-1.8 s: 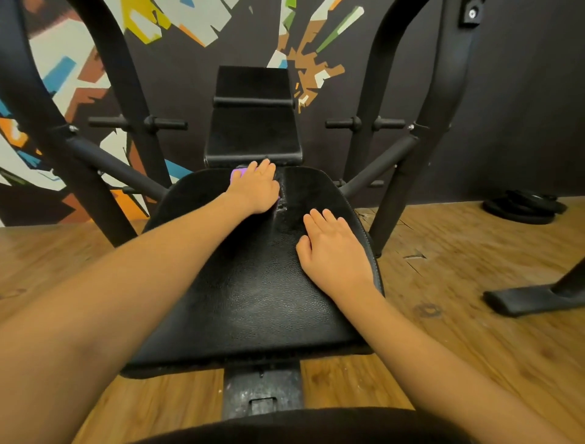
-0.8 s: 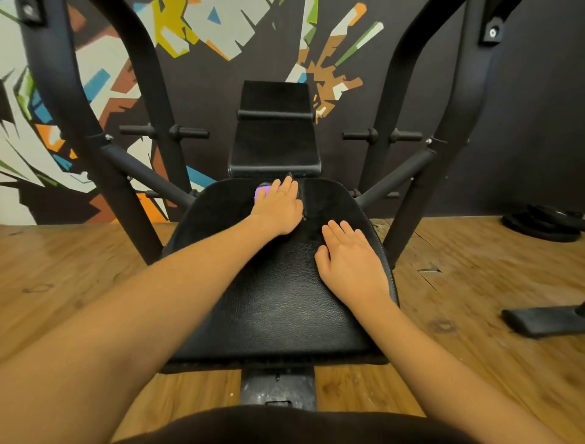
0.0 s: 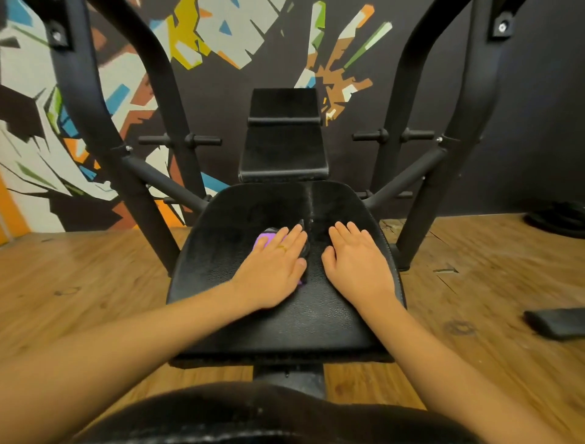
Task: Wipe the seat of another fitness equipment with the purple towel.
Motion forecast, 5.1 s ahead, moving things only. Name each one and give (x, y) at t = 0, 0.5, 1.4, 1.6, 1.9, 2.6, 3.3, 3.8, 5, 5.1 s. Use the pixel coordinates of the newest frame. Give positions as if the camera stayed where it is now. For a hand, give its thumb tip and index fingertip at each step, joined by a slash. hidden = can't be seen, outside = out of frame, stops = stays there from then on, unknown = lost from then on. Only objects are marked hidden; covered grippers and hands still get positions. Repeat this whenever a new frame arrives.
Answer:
purple towel with black trim: (271, 241) (277, 209) (276, 188) (265, 188) (306, 181) (219, 213) (195, 237) (199, 218) (206, 240) (193, 256)
left hand: (303, 258)/(302, 233) (306, 224)/(304, 205) (300, 198)/(296, 181) (287, 199)/(286, 180) (325, 195)/(328, 176) (244, 223)/(246, 203) (225, 252)/(225, 226) (225, 226)/(223, 208) (236, 259)/(238, 231) (227, 277)/(231, 245)
right hand: (332, 247)/(336, 239) (330, 247)/(335, 235) (330, 246)/(333, 234) (330, 247)/(334, 232) (331, 248)/(334, 235) (319, 247)/(330, 223) (320, 249)/(332, 231) stops

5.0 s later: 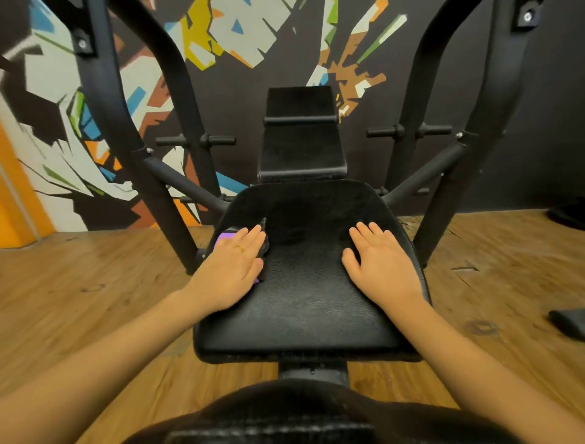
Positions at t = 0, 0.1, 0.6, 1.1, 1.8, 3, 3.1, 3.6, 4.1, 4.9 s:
purple towel with black trim: (232, 240) (221, 256) (226, 219) (207, 277) (280, 279) (306, 275) (300, 266) (310, 238) (294, 242) (324, 186)
left hand: (261, 258)/(262, 231) (254, 276)/(255, 245) (251, 227)/(247, 210) (239, 301)/(240, 264) (311, 313)/(320, 272) (310, 311)/(322, 273) (308, 299)/(317, 266) (294, 229)/(302, 216) (261, 222)/(253, 206) (261, 224)/(254, 206)
right hand: (347, 249)/(354, 229) (347, 249)/(355, 229) (349, 248)/(356, 231) (349, 248)/(355, 233) (350, 248)/(355, 231) (332, 225)/(317, 211) (329, 223)/(316, 207) (354, 229)/(346, 217) (294, 256)/(302, 235) (326, 194)/(332, 183)

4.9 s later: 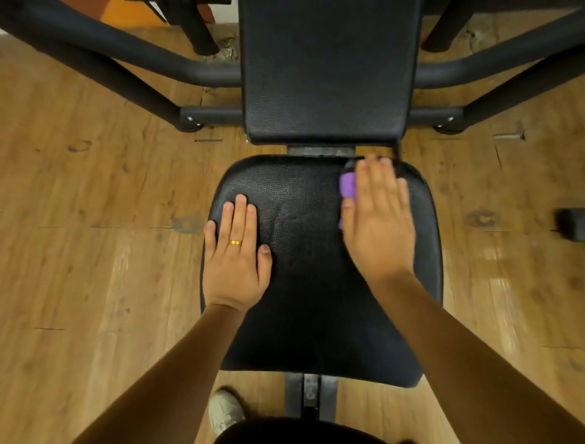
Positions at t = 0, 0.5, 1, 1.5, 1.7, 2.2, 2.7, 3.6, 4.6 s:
purple towel with black trim: (352, 187) (363, 190) (386, 248) (411, 197) (410, 201) (413, 234) (408, 300) (372, 347) (347, 345)
left hand: (258, 243)/(245, 204) (259, 243)/(246, 205) (329, 200)/(289, 171) (332, 204)/(292, 176) (331, 205)/(292, 176) (330, 204)/(292, 175) (331, 204)/(292, 175) (334, 205)/(295, 177) (335, 207)/(297, 177)
right hand: (353, 199)/(367, 163) (364, 201)/(381, 166) (377, 260)/(402, 219) (411, 213)/(418, 178) (410, 213)/(418, 179) (407, 246)/(426, 212) (402, 312)/(422, 280) (374, 355)/(372, 323) (358, 351)/(342, 323)

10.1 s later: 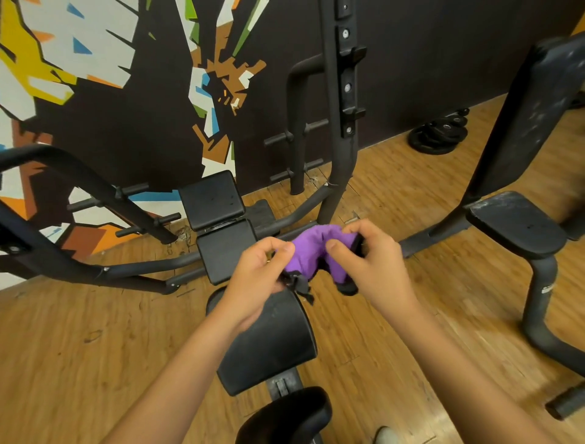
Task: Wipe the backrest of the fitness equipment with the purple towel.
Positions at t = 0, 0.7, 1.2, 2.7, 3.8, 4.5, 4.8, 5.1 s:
purple towel with black trim: (318, 253) (383, 281) (452, 272) (545, 172) (581, 109) (557, 65) (561, 66) (560, 70)
left hand: (292, 246)/(298, 253) (361, 264)/(368, 236) (434, 265)/(438, 252) (525, 183)/(551, 159) (566, 122)/(581, 96) (553, 70)/(558, 54) (566, 69)/(559, 54) (568, 71)/(559, 62)
right hand: (328, 243)/(335, 243) (391, 278)/(391, 247) (463, 271)/(457, 251) outside outside (562, 69)/(572, 40) (563, 67)/(573, 40) (563, 70)/(578, 43)

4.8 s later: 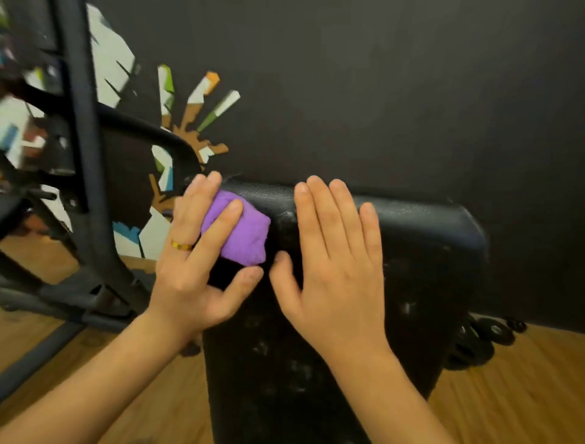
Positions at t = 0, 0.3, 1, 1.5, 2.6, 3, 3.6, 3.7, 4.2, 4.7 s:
purple towel with black trim: (237, 229) (235, 239) (232, 247) (222, 250) (231, 242) (217, 286) (214, 295) (214, 313) (216, 300) (228, 311)
left hand: (262, 249)/(241, 197) (252, 253)/(243, 219) (230, 269)/(233, 219) (228, 262)/(214, 225) (247, 256)/(221, 207) (218, 297)/(202, 257) (216, 307)/(202, 268) (216, 322)/(200, 285) (217, 310)/(204, 274) (225, 319)/(212, 287)
right hand: (288, 246)/(311, 182) (283, 252)/(309, 192) (291, 283)/(317, 230) (294, 292)/(317, 240) (296, 294)/(320, 244) (296, 297)/(320, 245) (298, 297)/(320, 250) stops

